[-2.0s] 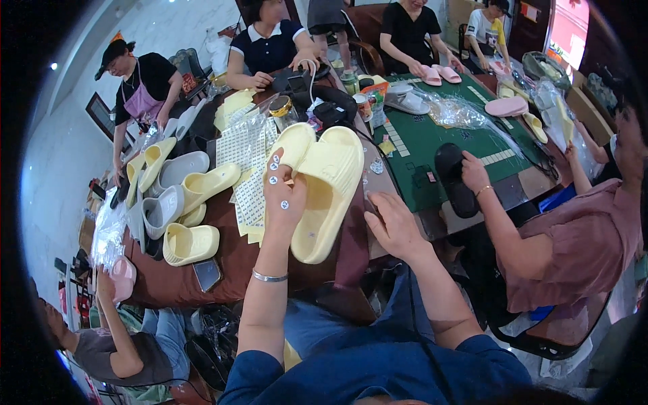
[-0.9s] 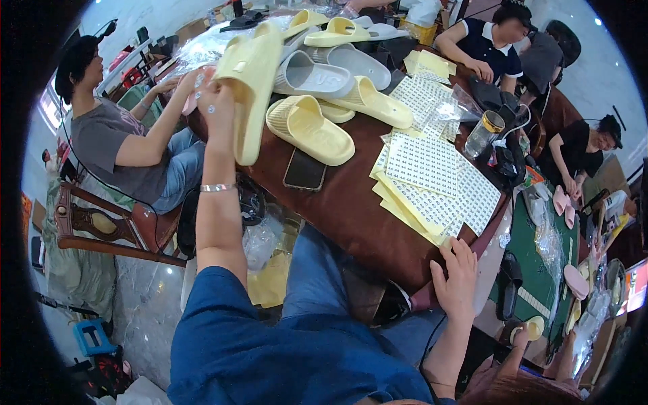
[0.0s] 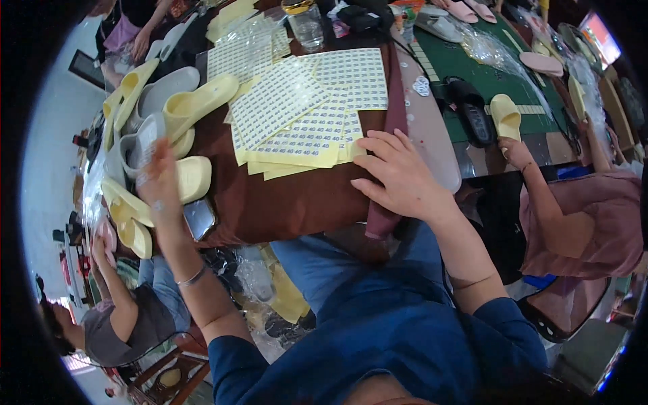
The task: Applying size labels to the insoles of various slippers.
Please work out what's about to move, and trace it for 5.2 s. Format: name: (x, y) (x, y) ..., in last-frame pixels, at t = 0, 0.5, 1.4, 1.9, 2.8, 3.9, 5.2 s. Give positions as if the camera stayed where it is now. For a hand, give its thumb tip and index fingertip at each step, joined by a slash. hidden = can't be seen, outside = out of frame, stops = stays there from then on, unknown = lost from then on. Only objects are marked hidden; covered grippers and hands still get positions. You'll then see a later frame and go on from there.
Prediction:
size 39 sticker sheet: (314, 152) (314, 152) (314, 152) (314, 152) (323, 142) (310, 162) (300, 224)
size 44 sticker sheet: (278, 101) (274, 95) (273, 94) (271, 92) (277, 106) (274, 113) (277, 147)
left hand: (168, 153)/(162, 144) (298, 121)/(294, 101) (292, 116)/(293, 101) (281, 110)/(285, 101) (320, 159)/(320, 119) (324, 146)/(316, 113) (344, 256)/(334, 231)
right hand: (359, 184)/(360, 162) (360, 187)/(361, 168) (372, 75)/(375, 74) (374, 78)/(380, 79) (374, 167)/(371, 149) (371, 214)/(365, 202) (363, 273)/(360, 262)

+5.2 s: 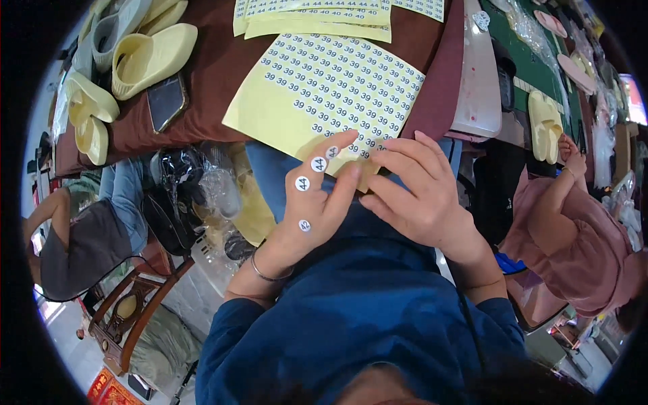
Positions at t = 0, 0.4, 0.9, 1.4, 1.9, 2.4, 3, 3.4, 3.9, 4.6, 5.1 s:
size 39 sticker sheet: (326, 99) (325, 99) (323, 91) (333, 89) (330, 88) (333, 95) (333, 79) (330, 79) (322, 74) (326, 78) (315, 83)
round size 39 sticker: hidden (362, 154) (370, 150) (351, 166) (322, 184) (296, 183) (309, 194) (298, 183) (280, 176) (218, 135) (215, 153)
left hand: (354, 168)/(350, 133) (356, 172)/(348, 136) (356, 162)/(364, 125) (360, 160)/(366, 124) (367, 171)/(372, 146) (360, 161)/(355, 118) (356, 152)/(368, 109) (353, 153)/(358, 112) (342, 143)/(342, 106) (261, 74)/(260, 66) (257, 96)/(242, 66)
right hand: (374, 196)/(376, 180) (373, 174)/(372, 157) (378, 168)/(381, 158) (372, 184)/(364, 165) (355, 186)/(337, 178) (384, 162)/(380, 142) (387, 165)/(389, 153) (381, 161)/(385, 146) (381, 139)/(387, 130) (396, 68)/(403, 72) (388, 70)/(395, 72)

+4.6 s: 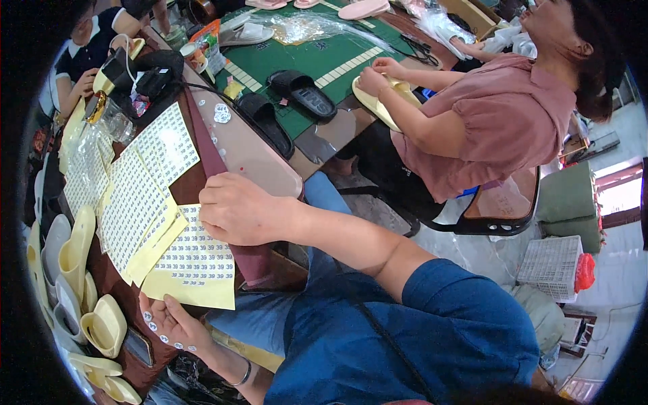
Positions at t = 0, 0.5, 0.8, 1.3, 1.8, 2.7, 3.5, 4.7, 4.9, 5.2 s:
size 39 sticker sheet: (194, 258) (192, 268) (197, 262) (169, 263) (188, 273) (194, 288) (109, 231) (157, 266) (163, 274) (173, 275)
size 44 sticker sheet: (130, 211) (130, 211) (130, 211) (130, 211) (130, 211) (130, 211) (136, 230) (184, 232) (199, 230) (218, 231)
round size 39 sticker: (178, 345) (188, 355) (205, 329) (212, 325) (216, 321) (206, 372) (132, 293) (146, 238) (170, 240) (196, 246)
round size 39 sticker: hidden hidden hidden hidden (204, 321) hidden (122, 297) (136, 235) (160, 233) (186, 237)
left hand: (162, 298)/(158, 291) (174, 308)/(150, 299) (204, 287)/(180, 272) (216, 299)/(197, 286) (216, 297)/(192, 273) (184, 330)/(186, 320) (125, 265)/(115, 249) (163, 237)/(144, 211) (180, 241)/(162, 212) (196, 249)/(184, 220)
right hand: (208, 226)/(215, 222) (206, 233)/(211, 228) (215, 225)/(210, 222) (198, 334)/(177, 333) (194, 253)/(181, 254) (219, 212)/(217, 205) (170, 157)/(171, 145) (172, 171)/(165, 155) (161, 175)/(153, 161) (148, 199)/(136, 192)

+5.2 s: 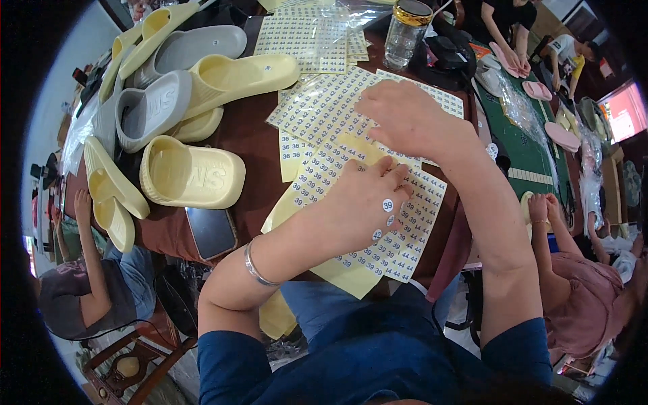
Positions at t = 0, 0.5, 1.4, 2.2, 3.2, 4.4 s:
size 39 sticker sheet: (332, 215) (325, 223) (333, 217) (318, 167) stops
size 44 sticker sheet: (405, 223) (398, 226) (401, 215) (370, 161) (381, 179) (381, 179)
size 42 sticker sheet: (329, 106) (324, 116) (346, 87) (412, 113) (403, 125) (418, 125)
round size 39 sticker: (390, 220) (388, 219) (385, 217) (324, 137) (319, 138) (294, 134)
round size 39 sticker: (388, 205) (392, 222) (380, 201) (313, 128) (308, 128) (284, 124)
left hand: (388, 223)/(400, 191) (384, 235)/(395, 200) (382, 217)/(393, 181) (355, 149)/(341, 98) (352, 153)/(343, 112) (335, 122)/(335, 103)
right hand: (374, 135)/(364, 114) (382, 146)/(367, 122) (401, 93)/(386, 75) (468, 106)/(453, 90) (414, 120)/(413, 102) (526, 104)/(528, 102)

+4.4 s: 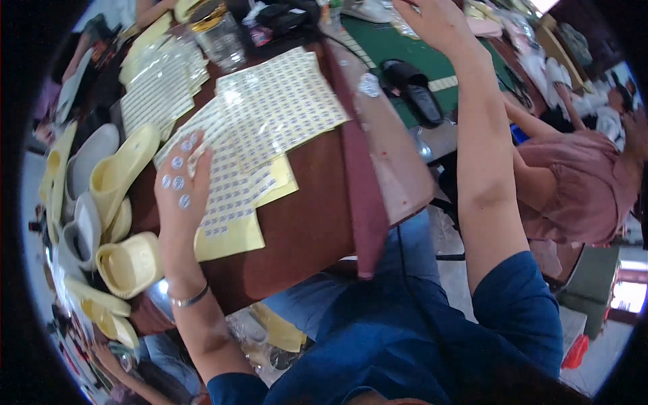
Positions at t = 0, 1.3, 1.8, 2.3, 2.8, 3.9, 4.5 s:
pair of black slippers: (410, 93) (382, 100) (384, 99) (467, 50) (309, 173) (302, 184) (302, 184)
round size 39 sticker: (178, 183) (173, 202) (188, 197) (193, 182) (166, 168) (278, 208) (253, 229)
round size 39 sticker: (166, 181) hidden hidden hidden hidden (264, 197) (262, 195)
left hand: (204, 151)/(198, 134) (206, 172)/(199, 154) (222, 168)/(215, 149) (228, 151)/(223, 133) (202, 124)/(200, 100) (293, 192)/(302, 160) (293, 192)/(297, 146)
right hand: (401, 11)/(406, 7) (381, 105)/(390, 97) (381, 98)/(390, 99) (471, 39)/(484, 58) (320, 147)/(348, 137) (276, 225)/(254, 217) (278, 226)/(254, 222)

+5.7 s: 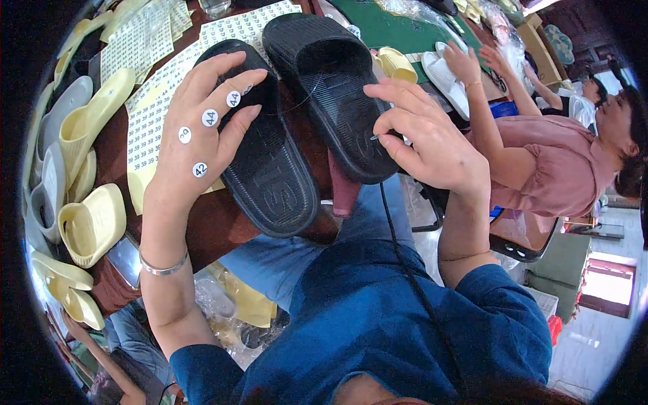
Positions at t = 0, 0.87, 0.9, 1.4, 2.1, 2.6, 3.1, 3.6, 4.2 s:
pair of black slippers: (294, 122) (292, 120) (293, 120) (294, 112) (299, 112) (304, 63) hidden hidden hidden
pair of yellow slippers: (395, 66) (395, 66) (395, 66) (395, 66) (395, 66) (395, 66) (395, 66) (395, 66) (380, 78)
round size 39 sticker: (375, 138) (367, 135) (368, 135) (369, 131) (364, 135) (382, 84) hidden hidden hidden
left hand: (245, 109)/(259, 74) (245, 111)/(258, 75) (245, 112)/(259, 75) (246, 110)/(258, 71) (246, 98)/(282, 65) (254, 38)/(278, 15) unknown
right hand: (385, 137)/(385, 132) (380, 134)/(376, 126) (381, 135)/(375, 126) (387, 134)/(376, 123) (390, 126)/(393, 114) (422, 113)/(421, 103) (406, 109)/(404, 101) (389, 102)/(389, 96) (388, 98)/(388, 95)

